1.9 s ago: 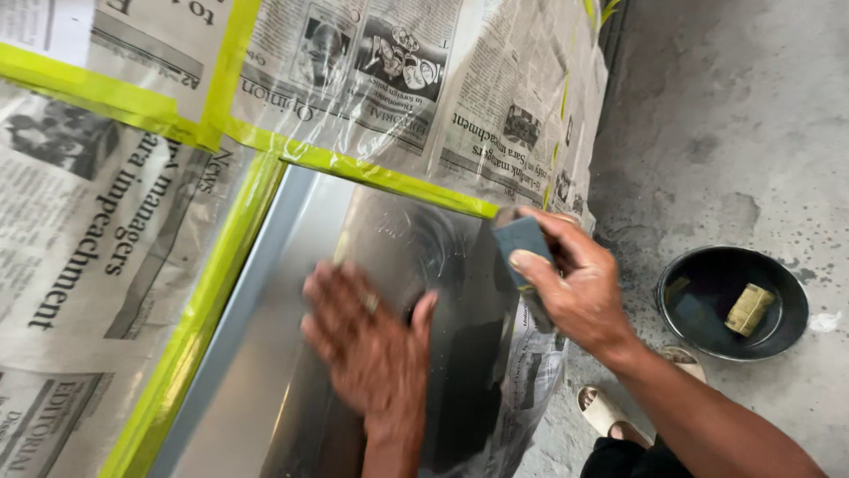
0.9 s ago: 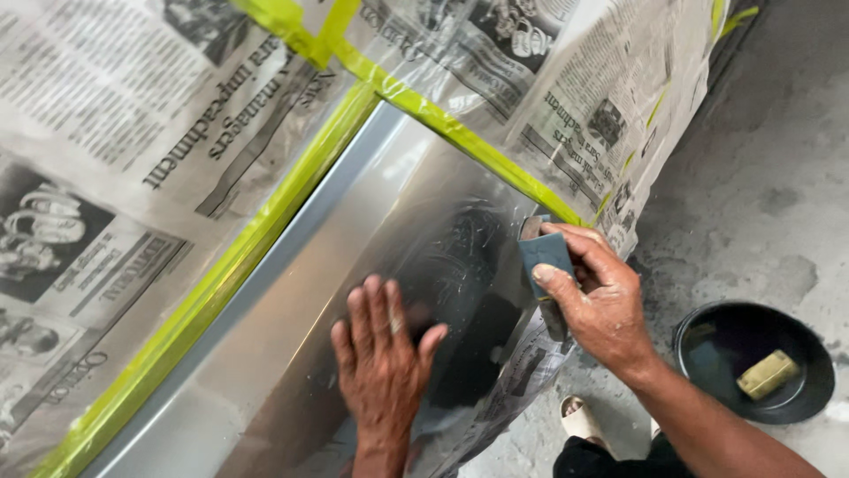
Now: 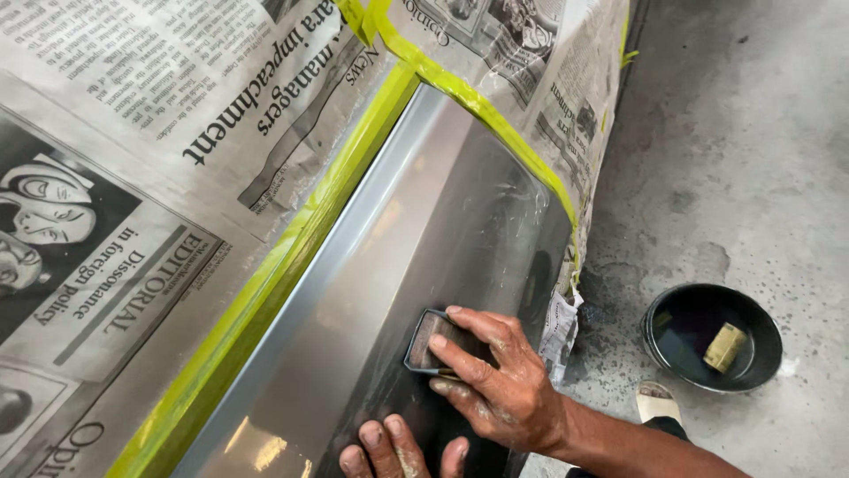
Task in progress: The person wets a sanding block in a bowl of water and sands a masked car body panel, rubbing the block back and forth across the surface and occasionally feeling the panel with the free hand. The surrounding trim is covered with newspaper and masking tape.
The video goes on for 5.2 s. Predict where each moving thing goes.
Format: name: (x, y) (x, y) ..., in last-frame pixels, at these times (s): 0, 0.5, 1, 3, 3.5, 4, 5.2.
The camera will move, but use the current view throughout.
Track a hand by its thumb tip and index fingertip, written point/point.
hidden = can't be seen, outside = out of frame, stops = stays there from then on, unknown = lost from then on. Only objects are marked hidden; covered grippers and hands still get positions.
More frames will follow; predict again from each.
sanding block wrapped in blue-gray sandpaper: (442, 345) (440, 333) (429, 329) (431, 307) (442, 300) (427, 336) (583, 253)
right hand: (439, 384)/(438, 340) (428, 359)/(429, 311) (411, 354)/(416, 304) (427, 357)/(434, 310) (431, 338)/(437, 290) (422, 340)/(429, 290) (577, 260)/(574, 218)

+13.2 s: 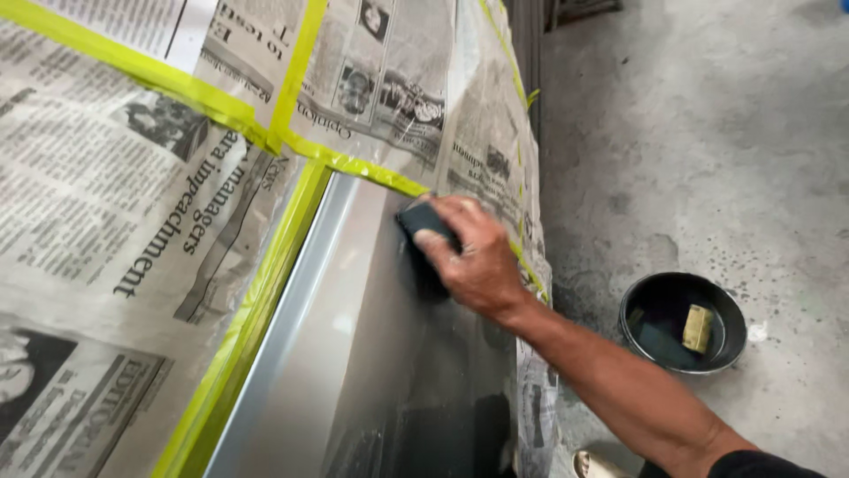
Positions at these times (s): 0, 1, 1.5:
sanding block wrapped in blue-gray sandpaper: (428, 231) (547, 261) (494, 265)
right hand: (426, 235)/(432, 199) (547, 263)/(534, 237) (498, 276)/(480, 248)

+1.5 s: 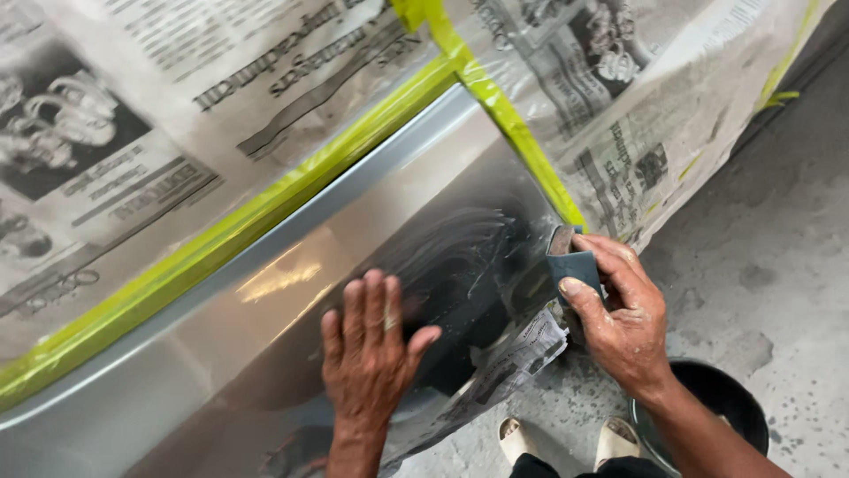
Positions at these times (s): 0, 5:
sanding block wrapped in blue-gray sandpaper: (574, 271) (528, 215)
right hand: (569, 285)/(576, 246) (515, 229)/(544, 189)

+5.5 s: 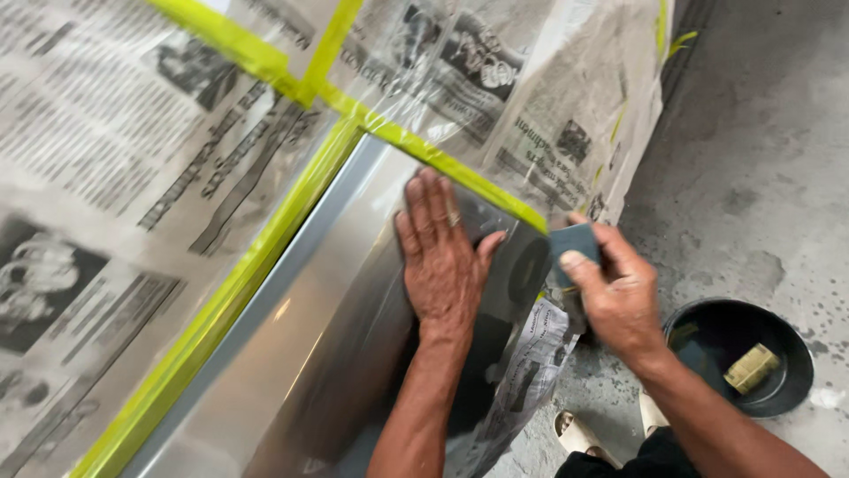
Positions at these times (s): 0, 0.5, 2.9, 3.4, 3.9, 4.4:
sanding block wrapped in blue-gray sandpaper: (574, 256) (516, 275) (380, 350) (398, 290) (401, 304) (482, 276)
left hand: (501, 232)/(437, 179) (439, 348)/(375, 303) (409, 420)/(373, 400) (410, 415)/(377, 396) (411, 414)/(376, 395) (420, 387)/(341, 365)
right hand: (565, 254)/(565, 224) (509, 280)/(512, 242) (368, 364)/(366, 328) (393, 331)/(399, 293) (388, 322)/(396, 279) (473, 289)/(487, 246)

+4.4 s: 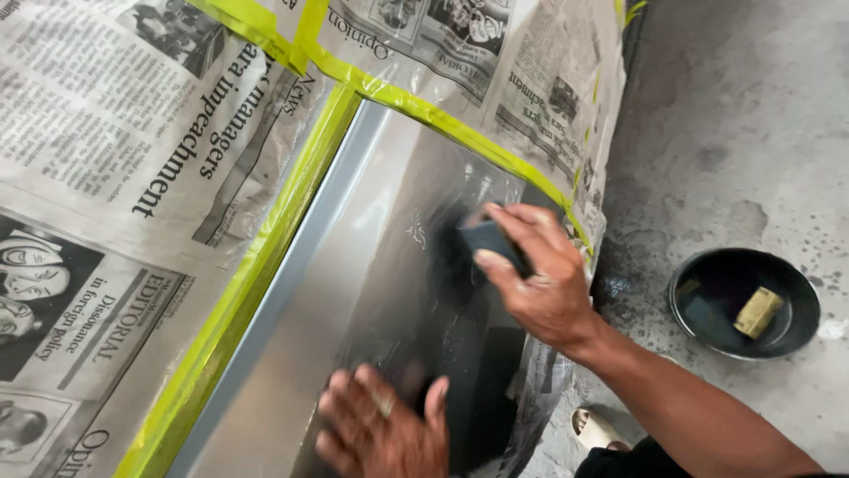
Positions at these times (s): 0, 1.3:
sanding block wrapped in blue-gray sandpaper: (492, 246) (407, 333)
left hand: (444, 378)/(359, 368) (485, 430)/(471, 417)
right hand: (485, 261)/(492, 213) (413, 359)/(405, 315)

